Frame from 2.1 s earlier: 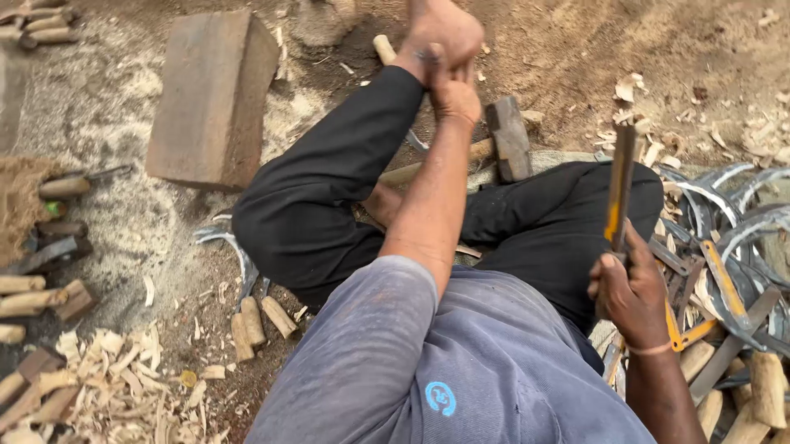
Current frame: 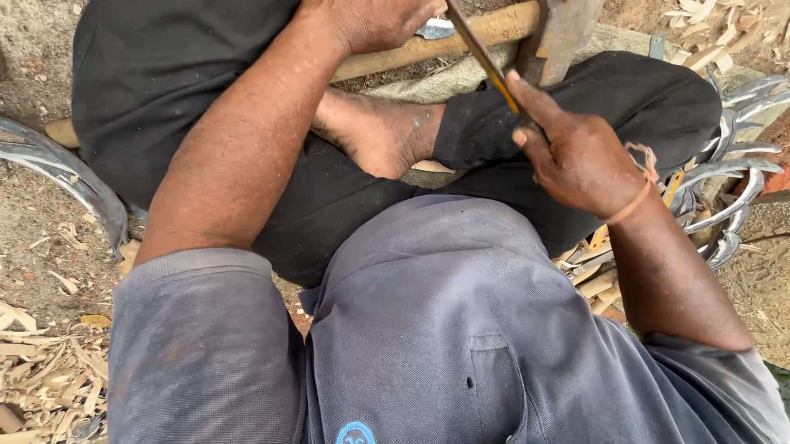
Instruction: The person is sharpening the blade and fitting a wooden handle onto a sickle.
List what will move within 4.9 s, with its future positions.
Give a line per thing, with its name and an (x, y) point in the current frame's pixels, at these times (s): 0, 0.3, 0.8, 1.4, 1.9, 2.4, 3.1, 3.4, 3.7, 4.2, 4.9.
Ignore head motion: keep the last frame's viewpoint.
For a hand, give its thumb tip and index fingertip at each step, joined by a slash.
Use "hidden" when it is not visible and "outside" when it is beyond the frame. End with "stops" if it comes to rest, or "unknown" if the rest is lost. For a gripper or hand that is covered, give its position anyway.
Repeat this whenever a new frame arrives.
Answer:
metal file with yellow marking and wooden handle: (504, 89) (507, 99) (493, 85) (453, 33) (458, 31) (484, 97) (463, 47) (450, 25) (465, 56) (494, 88) (472, 75)
curved sickle with wooden handle: (432, 27) (435, 33) (431, 28) (424, 32) (428, 29) (421, 34) (426, 27) (426, 30) (431, 33) (416, 37) (423, 42)
left hand: (428, 12)/(425, 1) (436, 17)/(417, 12) (437, 10)/outside (431, 15)/(416, 5) (429, 11)/(412, 1) (425, 14)/(412, 2) (433, 12)/(416, 0) (431, 10)/outside (430, 23)/(411, 12) (429, 15)/outside (433, 24)/(412, 8)
right hand: (519, 138)/(519, 75) (521, 151)/(522, 87) (496, 130)/(493, 67) (478, 95)/(475, 33) (467, 88)/(468, 25) (493, 144)/(492, 80) (474, 105)/(476, 45) (463, 86)/(464, 28) (475, 112)/(474, 49) (514, 141)/(510, 74) (483, 129)/(480, 64)

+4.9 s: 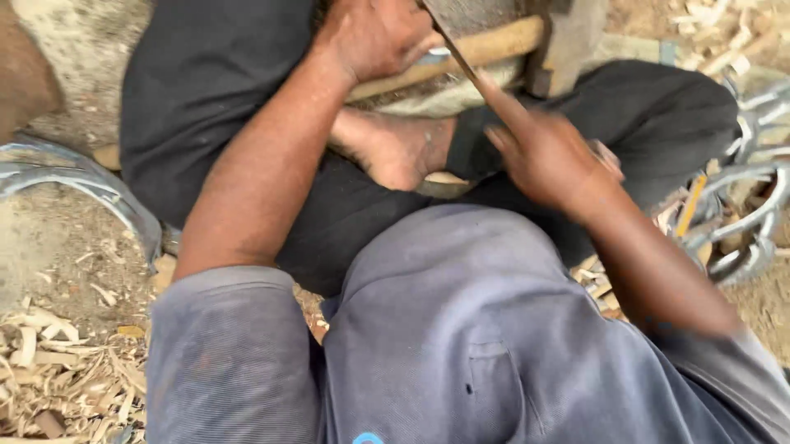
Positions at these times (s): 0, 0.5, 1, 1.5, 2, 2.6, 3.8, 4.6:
metal file with yellow marking and wooden handle: (479, 86) (501, 110) (465, 62) (455, 48) (487, 105) (450, 50) (450, 54) (503, 112)
right hand: (491, 139)/(486, 75) (519, 165)/(514, 106) (481, 116)/(474, 58) (471, 105)/(469, 49) (499, 160)/(495, 95) (477, 115)/(472, 54) (462, 106)/(459, 48) (514, 162)/(509, 101)

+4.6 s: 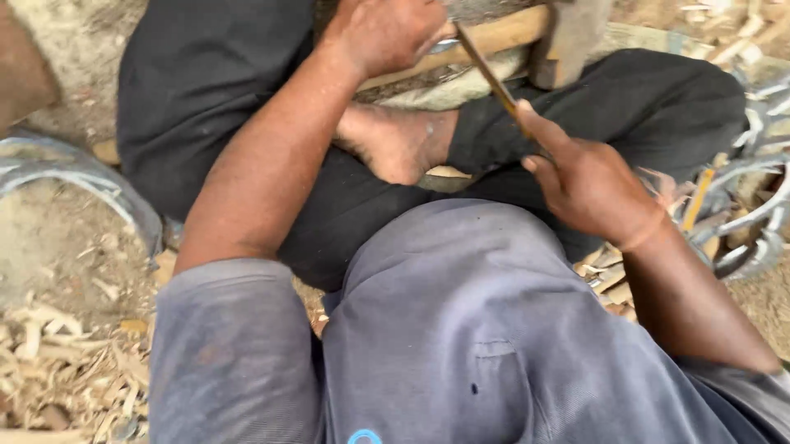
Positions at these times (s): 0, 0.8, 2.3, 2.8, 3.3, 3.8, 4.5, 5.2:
metal file with yellow marking and wooden handle: (510, 109) (502, 108) (520, 118) (490, 45) (557, 20) (578, 3) (604, 24) (547, 18)
curved sickle with wooden handle: (441, 46) (439, 46) (447, 46) (432, 39) outside outside (410, 62) (400, 85)
left hand: (448, 28)/(430, 17) (440, 27)/(429, 20) (459, 29)/(430, 13) (446, 22)/(429, 15) outside outside (391, 197)/(378, 148) (396, 210)/(380, 161)
right hand: (520, 159)/(515, 97) (515, 157)/(510, 98) (529, 168)/(534, 102) (492, 92)/(498, 26) (566, 68)/(557, 33) (572, 54)/(562, 17) (609, 36)/outside (549, 47)/outside

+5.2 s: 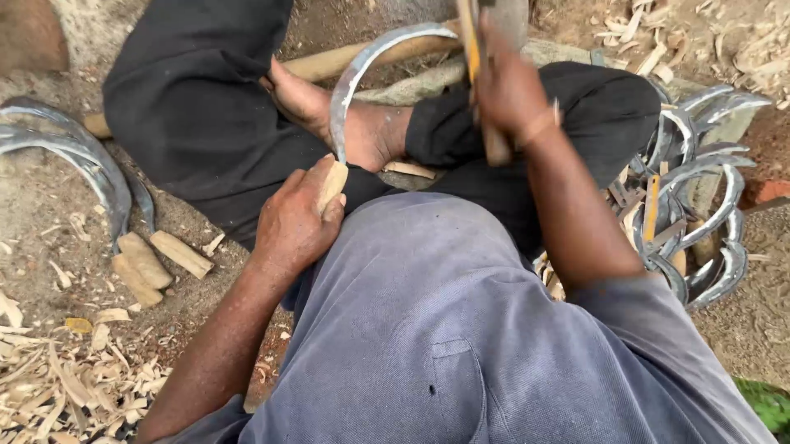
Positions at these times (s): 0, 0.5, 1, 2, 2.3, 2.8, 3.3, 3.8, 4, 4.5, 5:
metal file with yellow marking and wooden handle: (473, 55) (457, 39) (430, 109) (437, 80) (460, 51) (396, 150) (407, 30) (432, 69) (418, 51) (398, 77) (398, 77)
curved sickle with wooden handle: (346, 86) (342, 85) (349, 96) (349, 101) (349, 101) (356, 92) (349, 93) (332, 56) (451, 39) outside outside
left hand: (340, 201)/(327, 154) (341, 200)/(327, 151) (343, 202)/(331, 153) (347, 204)/(337, 153) (345, 203)/(336, 153) (345, 201)/(334, 153) (255, 128)/(281, 126) (311, 127)/(309, 89) (400, 118)/(405, 71) outside outside
right hand: (476, 78)/(476, 26) (470, 48)/(473, 46) (455, 116)/(444, 74) (450, 133)/(448, 128) (476, 60)/(470, 13) (426, 154)/(409, 128) (455, 76)/(435, 39) (439, 103)/(433, 68) (426, 100)/(429, 62) (413, 100)/(424, 59) (415, 103)/(423, 61)

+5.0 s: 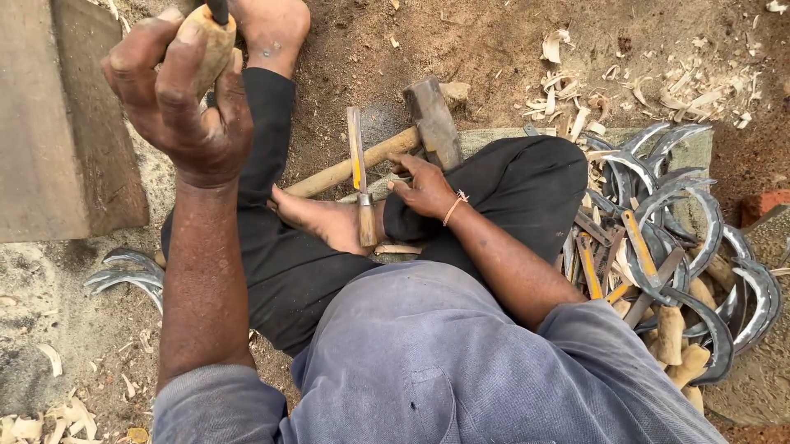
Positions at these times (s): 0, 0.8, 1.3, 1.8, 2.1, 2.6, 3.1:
curved sickle with wooden handle: (216, 15) (221, 13) (378, 86) (333, 192) (337, 194) (439, 112) (461, 88)
left hand: (231, 46)/(199, 34) (247, 86)/(221, 86) (366, 154)/(357, 133) (315, 222)/(285, 180) (313, 226)/(289, 185) unknown
right hand: (391, 186)/(389, 154) (383, 182)/(382, 148) (389, 169)/(387, 128) (451, 234)/(433, 215) (453, 242)/(441, 214) (471, 186)/(446, 149) (491, 171)/(467, 131)

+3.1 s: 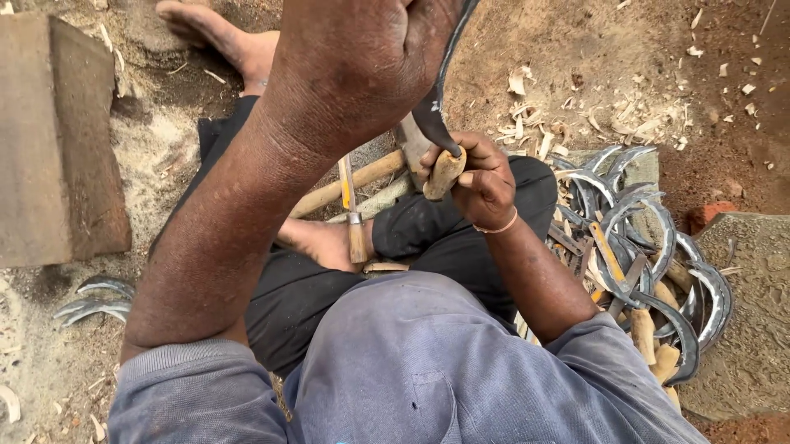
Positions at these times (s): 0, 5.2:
metal file with yellow marking and wooden handle: (348, 195) (409, 140)
curved sickle with wooden handle: (434, 96) (417, 143)
left hand: outside/(425, 17) (400, 138)/(393, 137)
right hand: (467, 179)/(443, 140) (426, 164)/(413, 139)

